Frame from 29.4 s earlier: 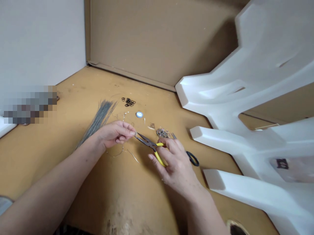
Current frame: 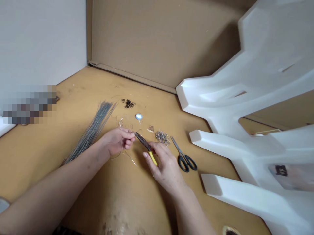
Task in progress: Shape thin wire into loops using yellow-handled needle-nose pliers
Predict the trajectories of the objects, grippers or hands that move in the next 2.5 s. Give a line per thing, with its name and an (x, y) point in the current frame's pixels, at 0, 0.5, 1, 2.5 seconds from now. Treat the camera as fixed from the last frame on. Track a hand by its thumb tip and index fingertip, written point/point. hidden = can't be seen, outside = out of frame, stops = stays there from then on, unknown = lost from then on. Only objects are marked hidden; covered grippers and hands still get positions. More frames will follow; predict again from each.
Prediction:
yellow-handled needle-nose pliers: (149, 149) (151, 152) (152, 152) (161, 141)
thin wire loop: (130, 124) (133, 126) (133, 126) (136, 129)
left hand: (136, 136)/(133, 135) (135, 143)/(130, 141) (136, 143)/(131, 140) (141, 141)/(137, 142)
right hand: (145, 152)/(145, 146) (148, 154)/(146, 149) (149, 155)/(146, 150) (154, 147)/(153, 141)

